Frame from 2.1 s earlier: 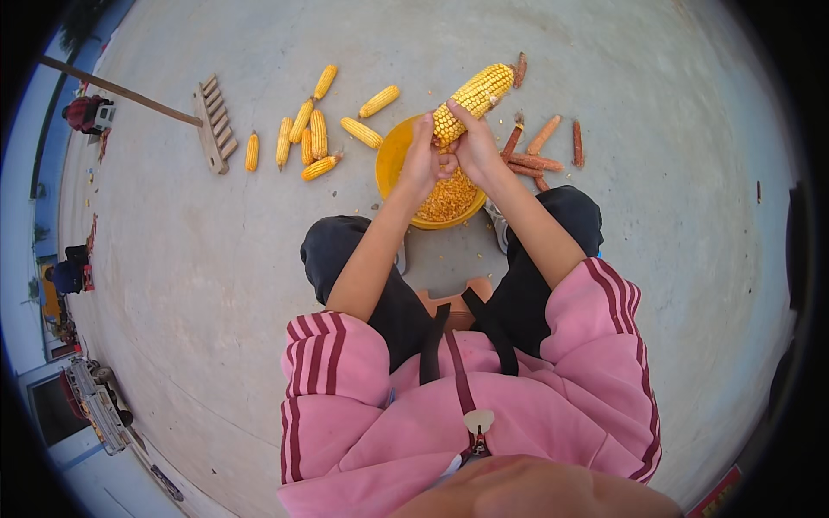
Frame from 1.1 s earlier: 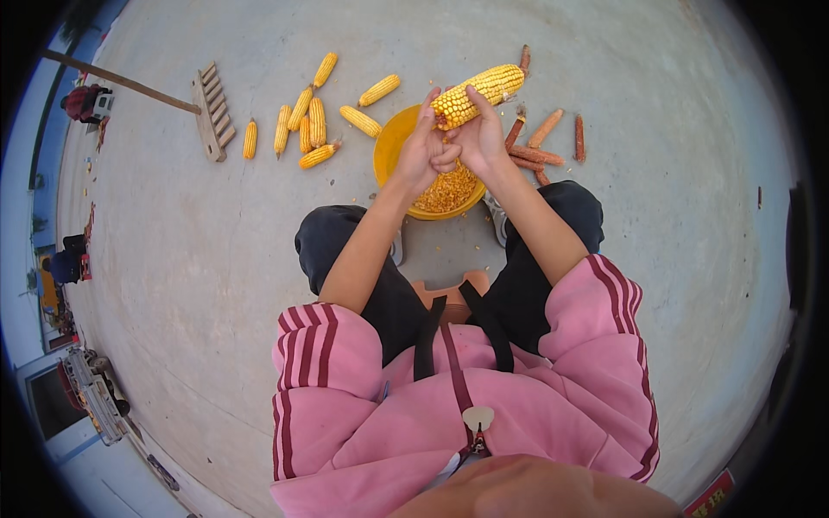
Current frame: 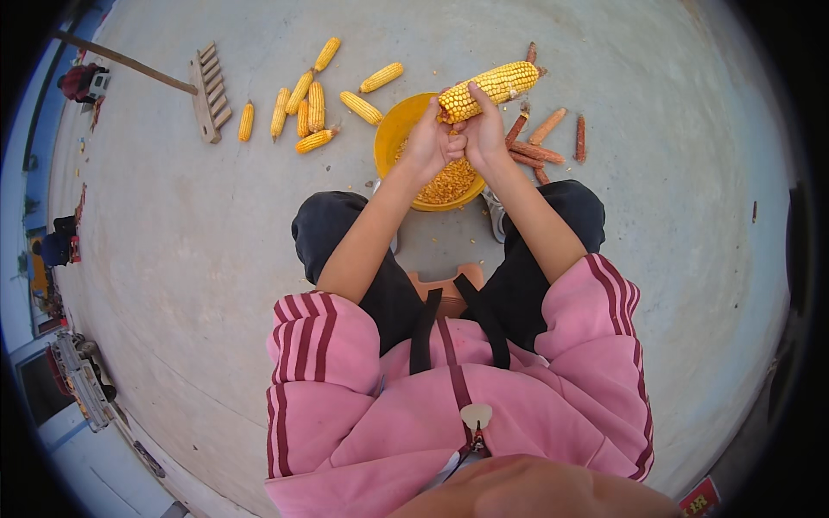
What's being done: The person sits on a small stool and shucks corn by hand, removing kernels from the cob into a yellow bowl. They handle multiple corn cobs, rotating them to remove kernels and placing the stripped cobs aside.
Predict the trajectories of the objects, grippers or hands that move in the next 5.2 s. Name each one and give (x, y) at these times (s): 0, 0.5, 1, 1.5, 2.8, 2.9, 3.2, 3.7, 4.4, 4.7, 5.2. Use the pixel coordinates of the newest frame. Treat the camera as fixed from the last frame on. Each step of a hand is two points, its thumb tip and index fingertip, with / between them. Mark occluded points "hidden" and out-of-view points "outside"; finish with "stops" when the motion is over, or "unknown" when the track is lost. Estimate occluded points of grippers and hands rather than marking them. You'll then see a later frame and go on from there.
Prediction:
left hand: (433, 98)/(463, 104) (431, 108)/(455, 112) (456, 98)/(465, 105) (448, 100)/(465, 108) (448, 99)/(465, 104) (450, 98)/(465, 105) (453, 97)/(465, 107) (463, 104)/(467, 109) (470, 119)/(458, 88) stops

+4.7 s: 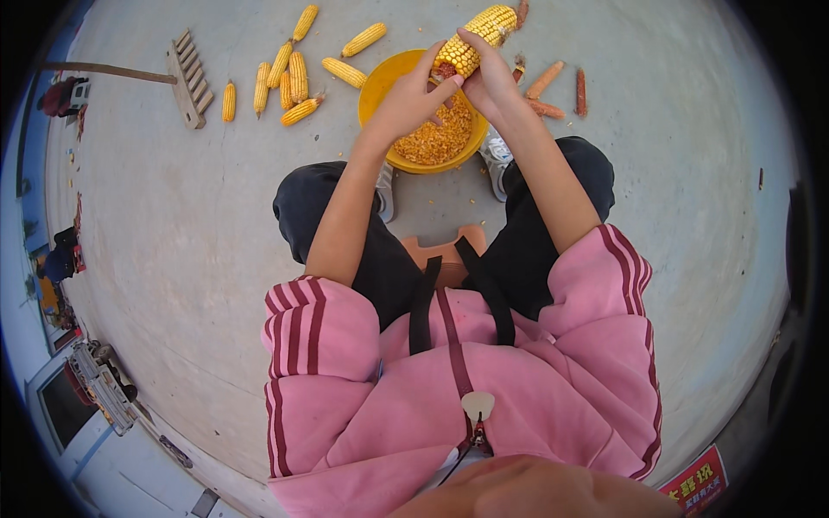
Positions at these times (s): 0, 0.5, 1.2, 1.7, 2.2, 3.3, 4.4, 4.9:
left hand: (462, 81)/(444, 45) (457, 78)/(438, 47) (454, 76)/(448, 47) (458, 79)/(456, 45) (447, 61)/(447, 46) (444, 55)/(449, 46) (438, 62)/(446, 42) (431, 63)/(442, 43)

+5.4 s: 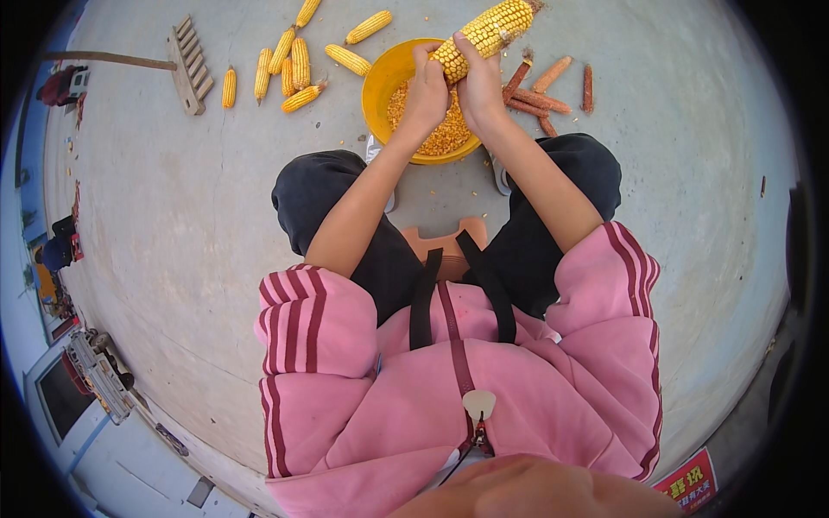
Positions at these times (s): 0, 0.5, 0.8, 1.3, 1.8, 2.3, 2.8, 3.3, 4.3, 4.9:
left hand: (432, 58)/(441, 51) (433, 41)/(451, 39) (436, 47)/(454, 41) (432, 41)/(461, 56) (421, 31)/(455, 51) (425, 33)/(451, 44) (419, 28)/(452, 39) (416, 32)/(448, 42) (427, 43)/(429, 35) (452, 60)/(438, 37)
right hand: (458, 39)/(469, 33) (475, 27)/(458, 33) (473, 30)/(456, 37) (461, 28)/(463, 29) (459, 23)/(460, 18) (470, 24)/(449, 22) (465, 25)/(445, 19) (468, 23)/(444, 14) (465, 26)/(452, 24) (467, 28)/(452, 33)

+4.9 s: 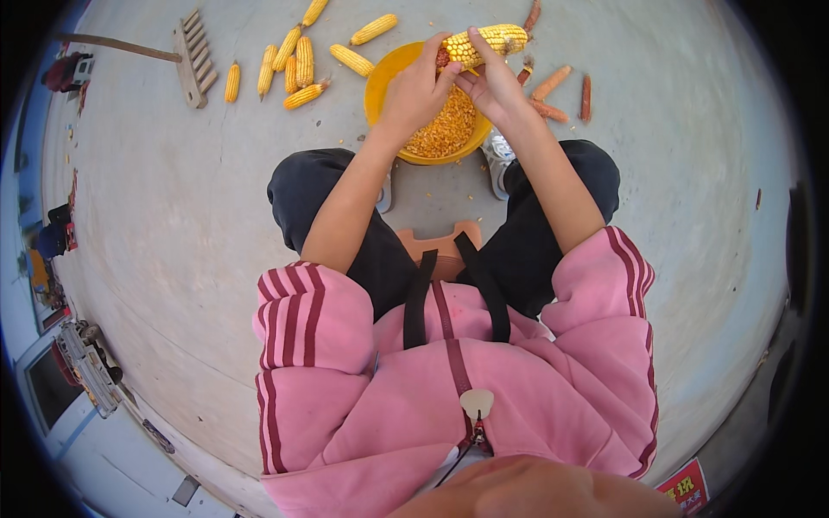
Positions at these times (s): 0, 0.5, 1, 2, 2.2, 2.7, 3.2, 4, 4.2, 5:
left hand: (456, 63)/(443, 40) (458, 64)/(448, 40) (452, 61)/(448, 41) (429, 48)/(438, 46) (432, 41)/(443, 48) (426, 35)/(448, 38) (432, 42)/(443, 37) (419, 39)/(436, 35) stops

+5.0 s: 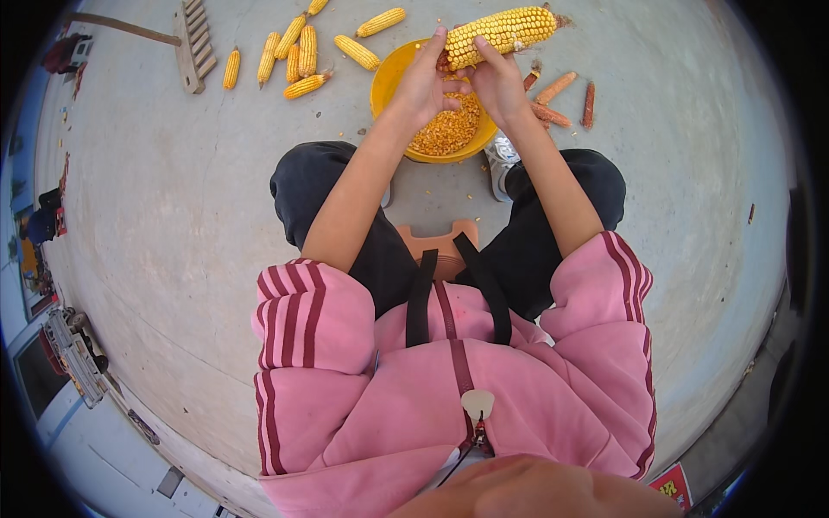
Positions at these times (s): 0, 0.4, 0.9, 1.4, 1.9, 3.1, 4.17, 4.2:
left hand: (441, 29)/(465, 48) (442, 32)/(456, 46) (442, 31)/(456, 41) (454, 38)/(453, 44) (466, 48)/(451, 35) (462, 47)/(457, 39) (437, 41)/(438, 48) (437, 40)/(438, 47)

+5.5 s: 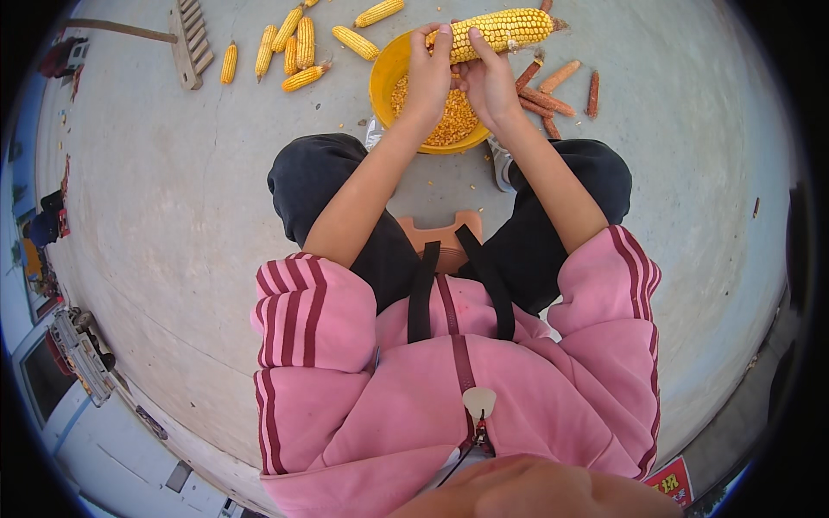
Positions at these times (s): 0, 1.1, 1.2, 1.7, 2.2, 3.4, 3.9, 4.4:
large yellow ear of corn: (494, 32) (497, 32) (497, 33) (495, 32) (493, 32) (485, 39) (461, 42) (433, 78)
left hand: (438, 29)/(447, 31) (445, 31)/(453, 27) (448, 33)/(450, 28) (427, 30)/(439, 26) (428, 28)/(443, 24) (448, 65)/(460, 54) (428, 64)/(444, 54) (383, 38)/(425, 42)
right hand: (471, 33)/(463, 28) (480, 29)/(469, 25) (483, 28)/(467, 27) (470, 30)/(468, 23) (465, 33)/(463, 25) (461, 47)/(475, 36) (451, 73)/(464, 35) (438, 107)/(430, 68)

